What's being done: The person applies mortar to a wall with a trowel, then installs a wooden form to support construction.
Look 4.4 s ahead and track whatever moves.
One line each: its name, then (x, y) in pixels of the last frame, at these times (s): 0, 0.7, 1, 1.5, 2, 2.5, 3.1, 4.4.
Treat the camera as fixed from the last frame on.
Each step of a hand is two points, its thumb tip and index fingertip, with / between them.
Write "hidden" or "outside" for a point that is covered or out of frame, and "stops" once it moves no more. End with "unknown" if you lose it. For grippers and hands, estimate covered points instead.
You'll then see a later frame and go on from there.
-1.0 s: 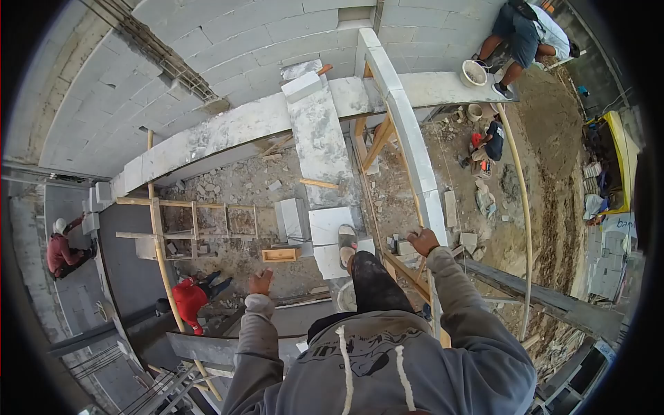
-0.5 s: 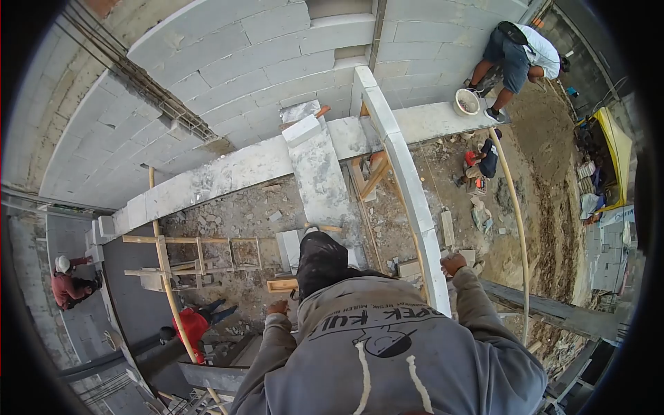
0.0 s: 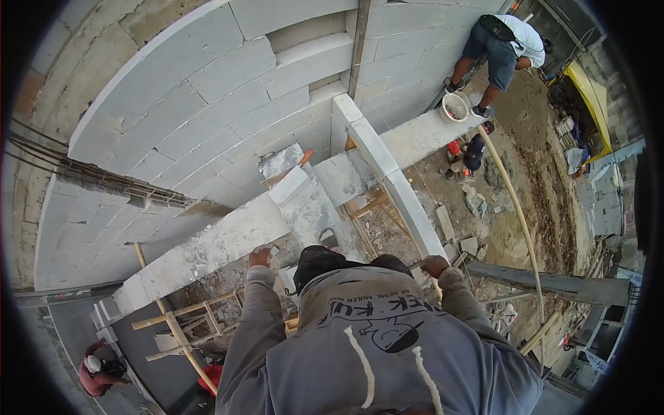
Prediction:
left hand: (269, 248)/(267, 247) (289, 165)/(289, 169) (330, 103)/(329, 109) (349, 78)/(349, 81) (349, 80)/(349, 80) (349, 79)/(349, 79) (350, 79)/(350, 79) (331, 85)/(331, 88)
right hand: (423, 266)/(423, 266) (402, 175)/(402, 179) (381, 98)/(381, 101) (363, 72)/(360, 77) (360, 84)/(360, 81) (362, 81)/(361, 78) (357, 76)/(357, 76) (369, 76)/(370, 79)

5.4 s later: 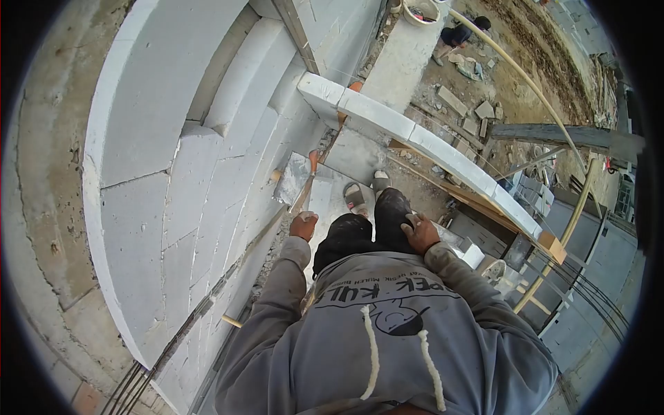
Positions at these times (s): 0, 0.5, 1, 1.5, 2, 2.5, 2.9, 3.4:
small white concrete block: (320, 195) (320, 195) (320, 195) (320, 195) (320, 195) (349, 175) (374, 157) (376, 151)
left hand: (316, 215)/(313, 214) (366, 250)/(356, 235) (374, 262)/(360, 245) (396, 285)/(377, 272) (338, 201)/(312, 189) (314, 194)/(300, 191) (368, 163)/(375, 147) (374, 158)/(389, 145)
right hand: (404, 227)/(409, 218) (410, 272)/(412, 271) (425, 295)/(425, 295) (422, 305)/(421, 305) (408, 274)/(407, 278) (421, 184)/(423, 182) (434, 194)/(436, 191) (436, 194)/(439, 192)

